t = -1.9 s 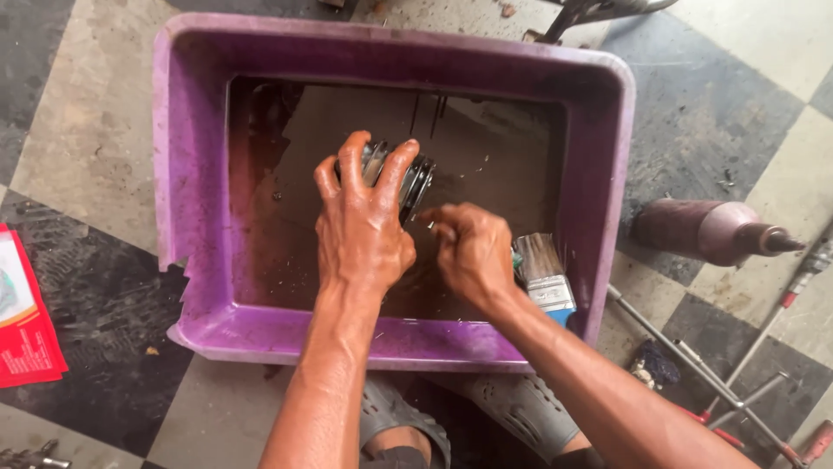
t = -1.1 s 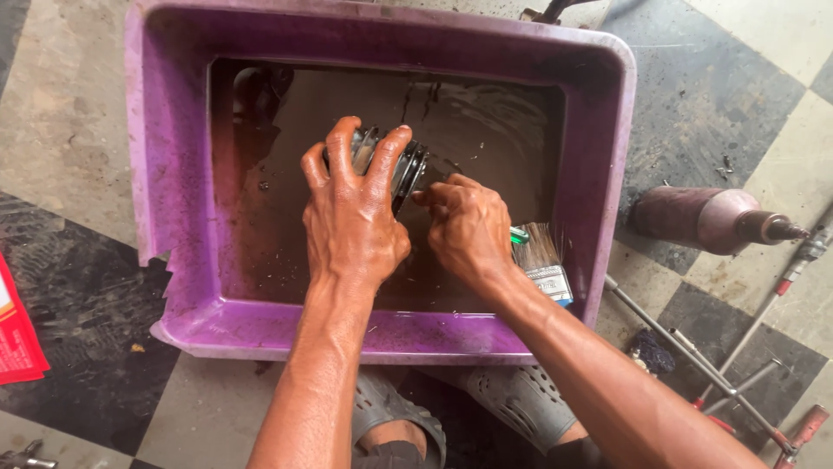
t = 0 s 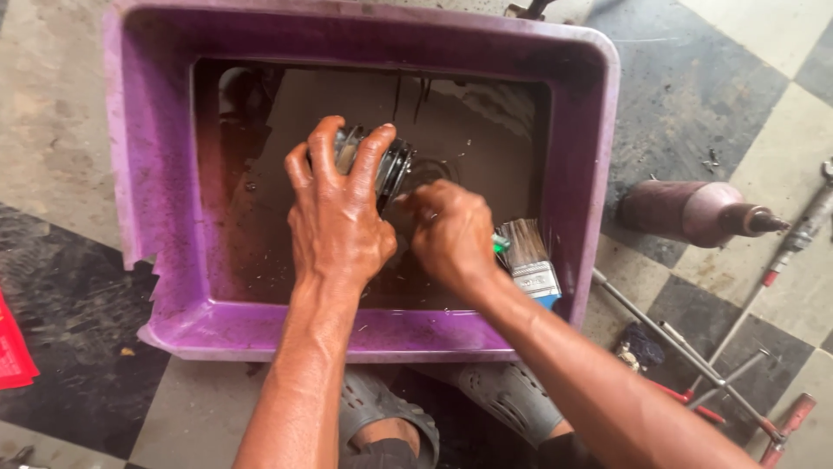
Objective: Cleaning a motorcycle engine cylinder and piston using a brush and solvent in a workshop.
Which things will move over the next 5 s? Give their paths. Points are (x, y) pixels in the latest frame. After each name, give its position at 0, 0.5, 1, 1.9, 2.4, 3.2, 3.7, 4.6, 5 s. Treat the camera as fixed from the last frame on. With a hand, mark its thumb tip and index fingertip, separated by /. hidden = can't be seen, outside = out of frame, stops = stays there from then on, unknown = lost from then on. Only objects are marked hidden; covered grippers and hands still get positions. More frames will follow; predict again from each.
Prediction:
finned metal engine cylinder head: (367, 167) (366, 164) (367, 175) (346, 182) (360, 145) (371, 147) stops
green-handled scraper blade: (452, 223) (448, 224) (454, 251) (470, 216) (460, 201) (463, 215) (462, 213) (457, 220) (457, 199)
left hand: (365, 223)/(390, 137) (363, 219)/(388, 132) (418, 199)/(364, 116) (375, 216)/(313, 144) (400, 159)/(349, 112) (403, 170)/(364, 116) stops
right hand: (423, 207)/(404, 200) (420, 204)/(415, 209) (424, 235)/(410, 231) (439, 213)/(418, 207) (434, 198)/(421, 194) (434, 205)/(417, 201) (439, 207)/(425, 206) (434, 212)/(419, 209) (431, 206)/(421, 198)

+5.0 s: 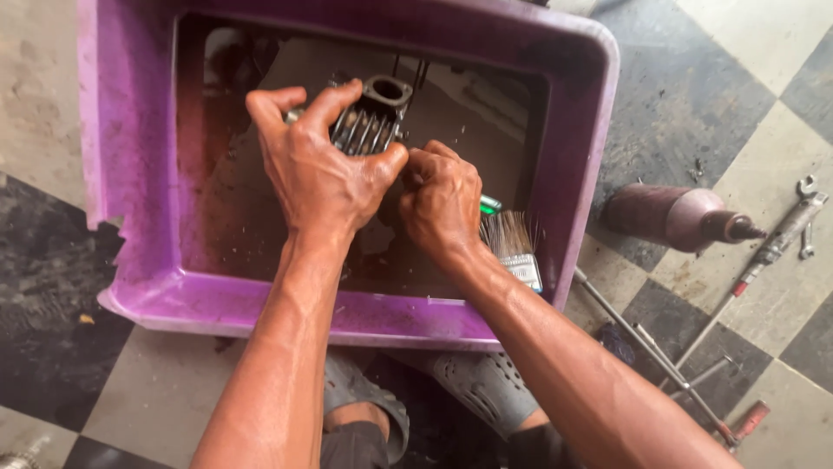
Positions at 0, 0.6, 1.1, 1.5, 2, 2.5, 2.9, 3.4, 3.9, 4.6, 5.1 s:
finned metal engine cylinder head: (358, 122) (359, 123) (359, 125) (357, 124) (355, 126) (353, 125) (351, 128) (359, 126) (362, 131) (312, 226) (328, 160)
green-handled scraper blade: (445, 188) (440, 212) (444, 210) (444, 215) (439, 263) (447, 209) (448, 218) (445, 216) (443, 224) (496, 218) (453, 217)
left hand: (391, 153)/(351, 94) (389, 153)/(353, 92) (387, 154)/(350, 94) (387, 150)/(346, 90) (388, 153)/(348, 90) (383, 154)/(346, 92) (378, 157)/(342, 95) (387, 155)/(351, 90) (388, 162)/(353, 99) (342, 269)/(230, 185) (351, 218)/(262, 98)
right hand: (418, 193)/(408, 184) (413, 201)/(398, 193) (407, 196)/(398, 201) (410, 196)/(401, 199) (409, 249)/(398, 255) (414, 194)/(393, 184) (415, 196)/(390, 180) (411, 195)/(395, 190) (409, 210)/(396, 212) (470, 196)/(455, 181) (430, 208)/(406, 193)

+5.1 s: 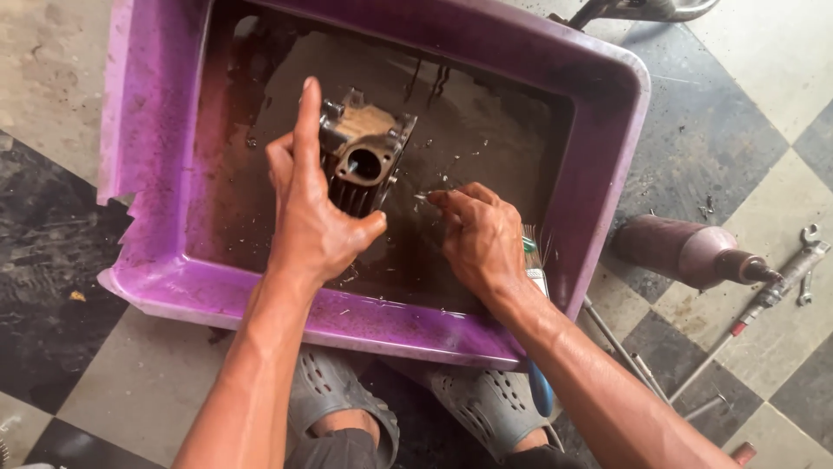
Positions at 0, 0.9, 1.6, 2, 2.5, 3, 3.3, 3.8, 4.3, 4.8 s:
finned metal engine cylinder head: (361, 154) (371, 143) (375, 149) (372, 143) (373, 141) (374, 153) (377, 151) (379, 142) (373, 143) (369, 140)
green-handled scraper blade: (475, 221) (461, 211) (459, 207) (452, 216) (453, 212) (451, 223) (458, 220) (455, 218) (451, 215) (447, 216)
left hand: (375, 214)/(305, 86) (390, 219)/(334, 76) (393, 230)/(341, 83) (386, 221)/(333, 76) (382, 214)/(336, 71) (386, 230)/(335, 86) (389, 229)/(339, 85) (420, 210)/(338, 77) (399, 118)/(348, 101) (387, 110)/(332, 106)
right hand: (453, 211)/(430, 194) (439, 202)/(423, 192) (427, 193)/(410, 189) (429, 196)/(411, 201) (431, 206)/(411, 193) (430, 204)/(419, 201) (431, 209)/(414, 203) (440, 219)/(418, 207) (425, 207)/(410, 208) (422, 208)/(407, 207)

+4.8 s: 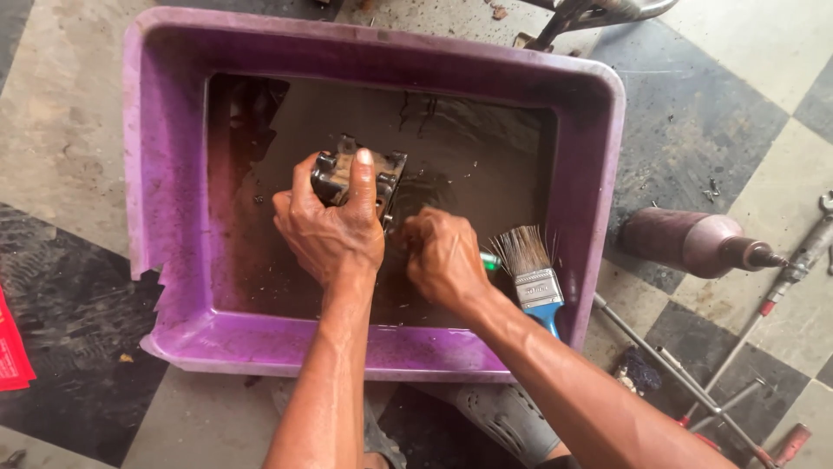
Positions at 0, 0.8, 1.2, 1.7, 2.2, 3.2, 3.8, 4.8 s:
finned metal engine cylinder head: (359, 186) (354, 182) (357, 190) (355, 193) (354, 187) (350, 187) (344, 203) (335, 264)
green-handled scraper blade: (444, 245) (438, 235) (440, 235) (441, 236) (443, 232) (438, 245) (497, 229) (458, 269)
left hand: (372, 160)/(323, 159) (372, 156)/(325, 157) (369, 168)/(324, 168) (365, 170)/(321, 169) (366, 163)/(315, 161) (361, 159)/(318, 159) (362, 191)/(258, 220) (344, 304)/(289, 278)
right hand: (419, 241)/(405, 241) (415, 227)/(393, 216) (415, 221)/(400, 218) (412, 222)/(399, 221) (413, 218)/(398, 219) (409, 228)/(394, 227) (479, 213)/(468, 182) (437, 259)/(414, 250)

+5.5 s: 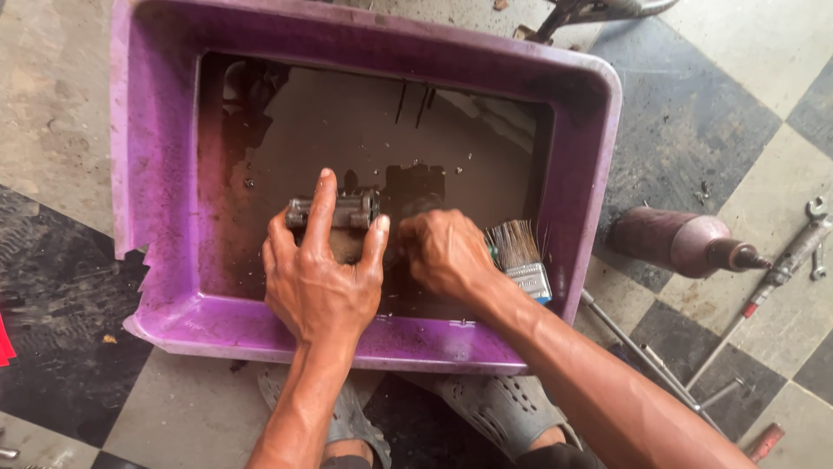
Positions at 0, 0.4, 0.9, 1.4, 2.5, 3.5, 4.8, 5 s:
finned metal engine cylinder head: (336, 229) (333, 227) (333, 226) (335, 222) (341, 219) stops
left hand: (385, 224)/(330, 175) (372, 224)/(326, 172) (374, 223)/(327, 174) (376, 225)/(331, 170) (381, 217)/(338, 166) (382, 209)/(341, 159) (379, 215)/(340, 157) (380, 221)/(341, 165)
right hand: (415, 249)/(401, 248) (413, 249)/(397, 239) (417, 255)/(398, 245) (411, 257)/(390, 240) (420, 248)/(405, 243) (419, 247)/(402, 229) (410, 257)/(391, 246) (416, 253)/(399, 238)

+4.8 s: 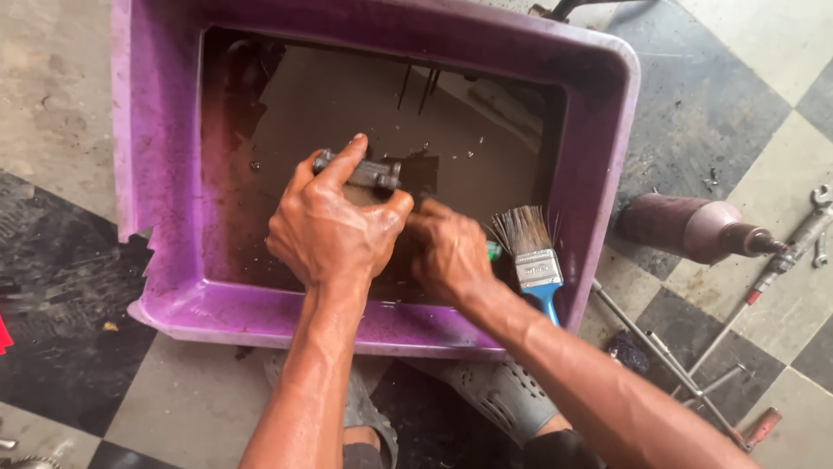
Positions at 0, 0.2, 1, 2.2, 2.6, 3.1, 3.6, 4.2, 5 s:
finned metal engine cylinder head: (357, 190) (358, 196) (351, 198) (354, 173) (360, 171) (362, 175) (354, 173) (361, 167) (362, 171)
green-handled scraper blade: (449, 237) (451, 226) (472, 247) (450, 205) (459, 196) (459, 208) (450, 185) (454, 190) (456, 189)
left hand: (396, 198)/(356, 139) (397, 204)/(358, 147) (392, 204)/(339, 131) (363, 224)/(370, 121) (364, 220)/(376, 121) (370, 222)/(379, 122) (365, 221)/(371, 120) stops
right hand: (423, 244)/(404, 232) (429, 239)/(412, 224) (455, 249)/(434, 247) (428, 198)/(406, 197) (432, 194)/(412, 187) (434, 204)/(412, 201) (428, 184)/(407, 173) (428, 188)/(413, 185) (434, 187)/(412, 186)

